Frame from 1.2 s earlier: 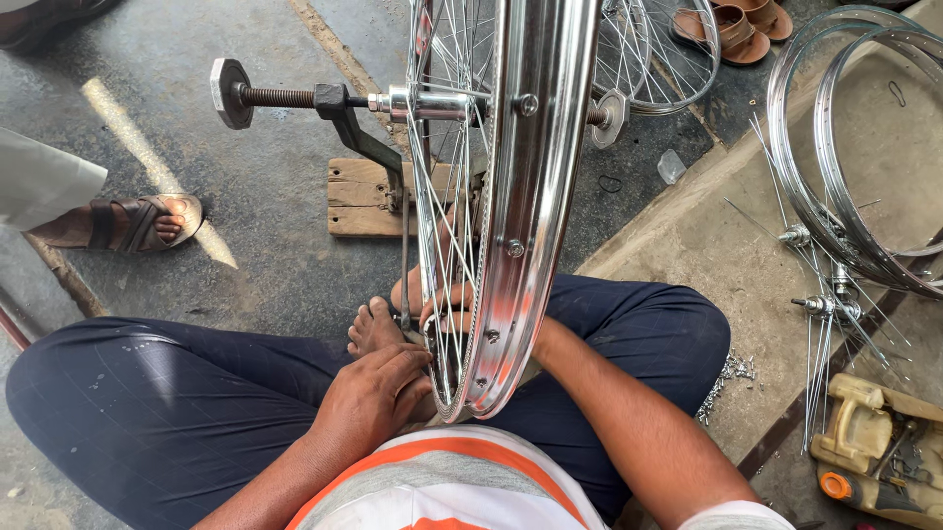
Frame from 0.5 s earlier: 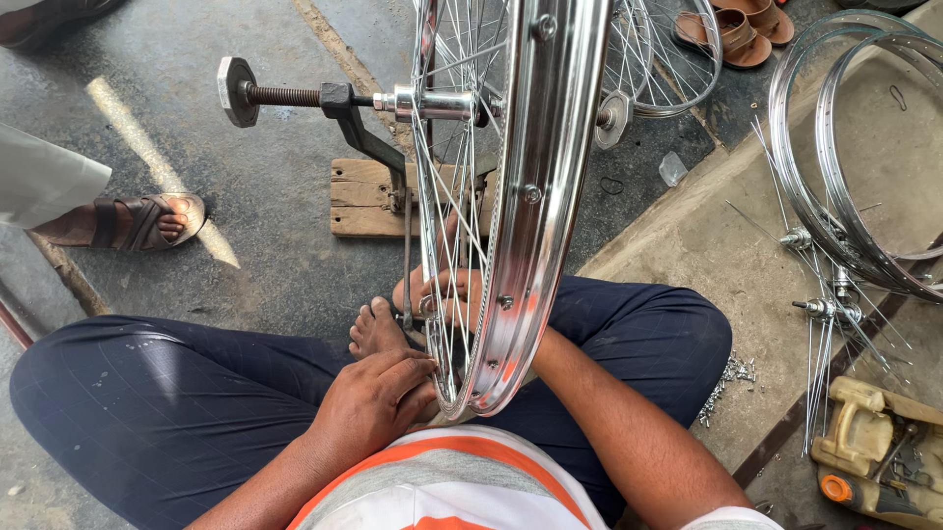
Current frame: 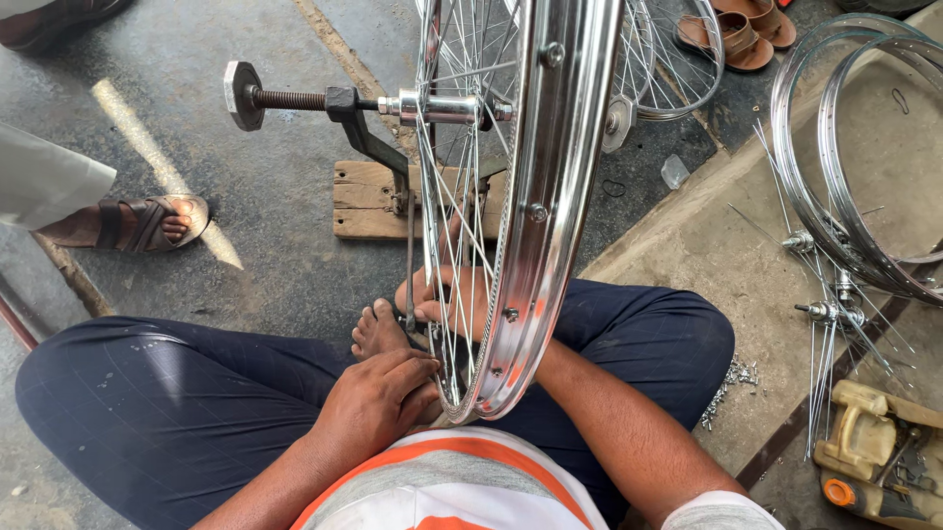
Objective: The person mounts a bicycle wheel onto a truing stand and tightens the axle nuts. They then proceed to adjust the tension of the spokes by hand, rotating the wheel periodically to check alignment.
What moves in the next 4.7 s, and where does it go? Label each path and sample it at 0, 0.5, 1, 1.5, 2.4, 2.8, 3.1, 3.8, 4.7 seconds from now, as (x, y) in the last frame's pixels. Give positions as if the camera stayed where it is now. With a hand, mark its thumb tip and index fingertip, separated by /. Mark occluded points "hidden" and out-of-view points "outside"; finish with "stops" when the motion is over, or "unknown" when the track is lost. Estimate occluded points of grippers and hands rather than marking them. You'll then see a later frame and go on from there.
left hand: (436, 390)/(435, 368) (437, 397)/(433, 375) (437, 398)/(432, 373) (439, 402)/(434, 379) (438, 401)/(433, 370) (437, 397)/(434, 371) (417, 364)/(425, 346) (449, 325)/(427, 308) (457, 341)/(446, 318)
right hand: (416, 313)/(421, 303) (451, 313)/(450, 294) (440, 325)/(440, 305) (466, 283)/(442, 287) (438, 317)/(432, 304) (436, 317)/(430, 302) (449, 308)/(438, 299) (461, 404)/(463, 376) (468, 401)/(468, 382)

